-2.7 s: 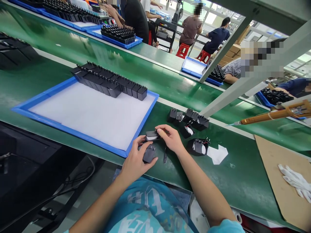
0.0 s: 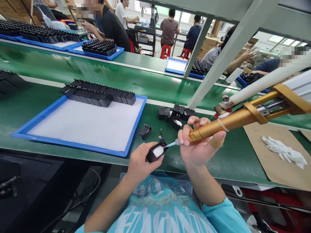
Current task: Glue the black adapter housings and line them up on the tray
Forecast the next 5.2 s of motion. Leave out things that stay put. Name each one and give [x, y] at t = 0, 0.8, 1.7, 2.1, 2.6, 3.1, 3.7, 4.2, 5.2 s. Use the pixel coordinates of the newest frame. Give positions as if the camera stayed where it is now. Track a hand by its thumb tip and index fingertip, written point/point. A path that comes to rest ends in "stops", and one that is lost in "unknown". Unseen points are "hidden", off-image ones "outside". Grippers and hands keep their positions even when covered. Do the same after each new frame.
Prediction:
black adapter housing: [156, 152] [165, 148] [155, 149] [159, 148] [160, 147] [154, 147] [106, 101] [116, 101] [116, 101]
black adapter housing: [145, 131] [145, 131] [145, 131] [145, 131] [145, 131] [145, 131] [145, 131] [144, 131] [153, 143]
left hand: [160, 154]/[158, 145] [168, 152]/[164, 141] [150, 143]/[154, 138] [157, 151]/[162, 145] [158, 152]/[160, 146] [146, 138]/[152, 136] [120, 103]/[117, 98] [146, 131]/[144, 119] [157, 147]/[154, 138]
right hand: [226, 130]/[201, 124] [223, 131]/[199, 118] [230, 129]/[211, 112] [228, 128]/[215, 113] [228, 128]/[216, 114] [223, 127]/[220, 116] [221, 129]/[219, 116] [221, 128]/[220, 116] [210, 125]/[202, 112]

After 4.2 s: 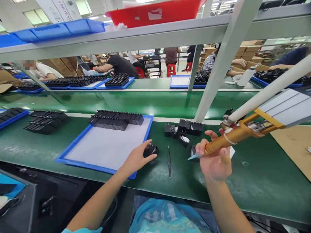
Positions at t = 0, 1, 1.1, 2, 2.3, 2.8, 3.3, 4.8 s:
gold glue dispenser with blue nozzle: [236, 135] [223, 134] [224, 134] [219, 136] [220, 138] [225, 134] [229, 133] [229, 135]
black adapter housing: [151, 151] [160, 164] [162, 165] [168, 165] [169, 166] [158, 165] [160, 166] [123, 120]
left hand: [152, 150]/[150, 139] [165, 167]/[161, 158] [166, 168]/[162, 158] [172, 170]/[168, 159] [175, 170]/[170, 159] [159, 163]/[159, 153] [163, 166]/[167, 160] [134, 121]/[135, 114]
right hand: [223, 148]/[221, 132] [204, 147]/[196, 132] [204, 148]/[195, 133] [202, 152]/[193, 132] [201, 153]/[190, 139] [216, 150]/[203, 131] [217, 146]/[210, 133] [217, 145]/[216, 133]

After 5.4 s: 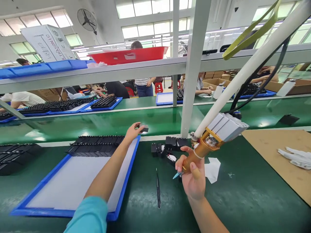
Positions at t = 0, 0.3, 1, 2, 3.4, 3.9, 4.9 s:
gold glue dispenser with blue nozzle: [202, 150] [205, 153] [205, 150] [205, 150] [202, 150] [185, 154] [192, 160]
black adapter housing: [143, 129] [113, 175] [125, 171] [139, 183] [141, 195] [146, 196] [144, 203]
left hand: [145, 126]/[141, 125] [109, 165]/[125, 156] [124, 166]/[133, 162] [142, 185]/[141, 172] [144, 192]/[144, 182] [154, 196]/[147, 185] [151, 202]/[149, 189]
right hand: [191, 161]/[190, 151] [194, 166]/[192, 153] [191, 163]/[193, 147] [191, 163]/[193, 147] [186, 163]/[188, 148] [177, 168]/[170, 153] [185, 172]/[173, 163]

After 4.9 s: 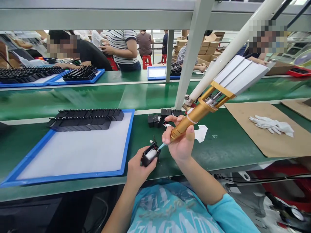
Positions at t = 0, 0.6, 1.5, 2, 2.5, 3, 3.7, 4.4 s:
gold glue dispenser with blue nozzle: [198, 114] [193, 112] [198, 109] [201, 109] [203, 109] [204, 109] [204, 109] [199, 110]
black adapter housing: [150, 155] [157, 150] [146, 153] [147, 153] [152, 153] [144, 152] [103, 122] [113, 123]
black adapter housing: hidden hidden hidden hidden hidden [176, 96] [176, 96] [163, 96]
left hand: [153, 157]/[150, 149] [160, 153]/[156, 144] [145, 151]/[145, 142] [151, 153]/[152, 148] [154, 155]/[153, 147] [139, 143]/[148, 140] [117, 121]/[113, 117] [161, 102]/[157, 97]
right hand: [191, 124]/[178, 120] [188, 125]/[175, 114] [196, 121]/[183, 111] [197, 120]/[187, 111] [199, 119]/[190, 112] [202, 119]/[193, 110] [200, 119]/[192, 111] [195, 120]/[190, 113]

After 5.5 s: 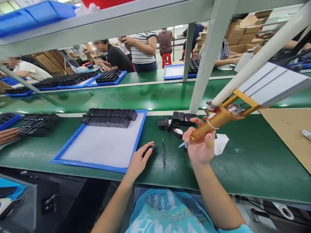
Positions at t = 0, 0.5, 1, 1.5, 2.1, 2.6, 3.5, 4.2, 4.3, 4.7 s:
gold glue dispenser with blue nozzle: [220, 119] [219, 120] [206, 119] [206, 123] [201, 124] [199, 126] [212, 122] [219, 122] stops
black adapter housing: [148, 151] [150, 152] [153, 157] [152, 160] [155, 157] [155, 158] [149, 155] [149, 156] [149, 156] [154, 156]
left hand: [151, 149]/[154, 143] [146, 152]/[147, 145] [158, 157]/[154, 148] [159, 161]/[155, 153] [162, 158]/[158, 149] [165, 158]/[159, 148] [152, 153]/[156, 146] [153, 158]/[155, 152] [153, 157]/[154, 154] [155, 159]/[156, 152]
right hand: [208, 133]/[206, 121] [208, 134]/[206, 120] [197, 134]/[186, 120] [195, 136]/[182, 128] [191, 138]/[178, 125] [192, 142]/[177, 126] [205, 135]/[193, 120] [211, 134]/[200, 120] stops

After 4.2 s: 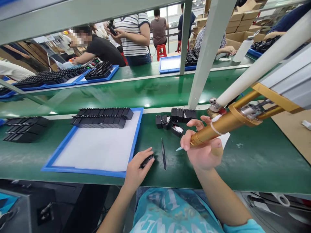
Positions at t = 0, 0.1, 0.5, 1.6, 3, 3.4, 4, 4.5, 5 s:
gold glue dispenser with blue nozzle: [227, 123] [227, 123] [226, 123] [228, 117] [226, 117] [219, 114] [229, 118] [226, 119] [222, 118]
black adapter housing: [147, 161] [147, 161] [153, 159] [156, 166] [125, 119] [126, 121] stops
black adapter housing: [158, 121] [158, 121] [158, 121] [158, 121] [158, 121] [156, 121] [150, 152] [151, 154] [152, 157]
left hand: [152, 159]/[153, 153] [152, 159]/[153, 156] [155, 160]/[155, 152] [146, 155]/[155, 151] [139, 121]/[136, 110] [158, 126]/[157, 115] [155, 151]/[153, 140] [155, 157]/[150, 140] [157, 159]/[158, 150]
right hand: [219, 137]/[203, 119] [218, 137]/[203, 119] [219, 137]/[204, 119] [216, 133]/[210, 118] [212, 133]/[208, 119] [211, 131]/[205, 119] [213, 135]/[209, 120] [212, 135]/[208, 119] [204, 134]/[201, 118]

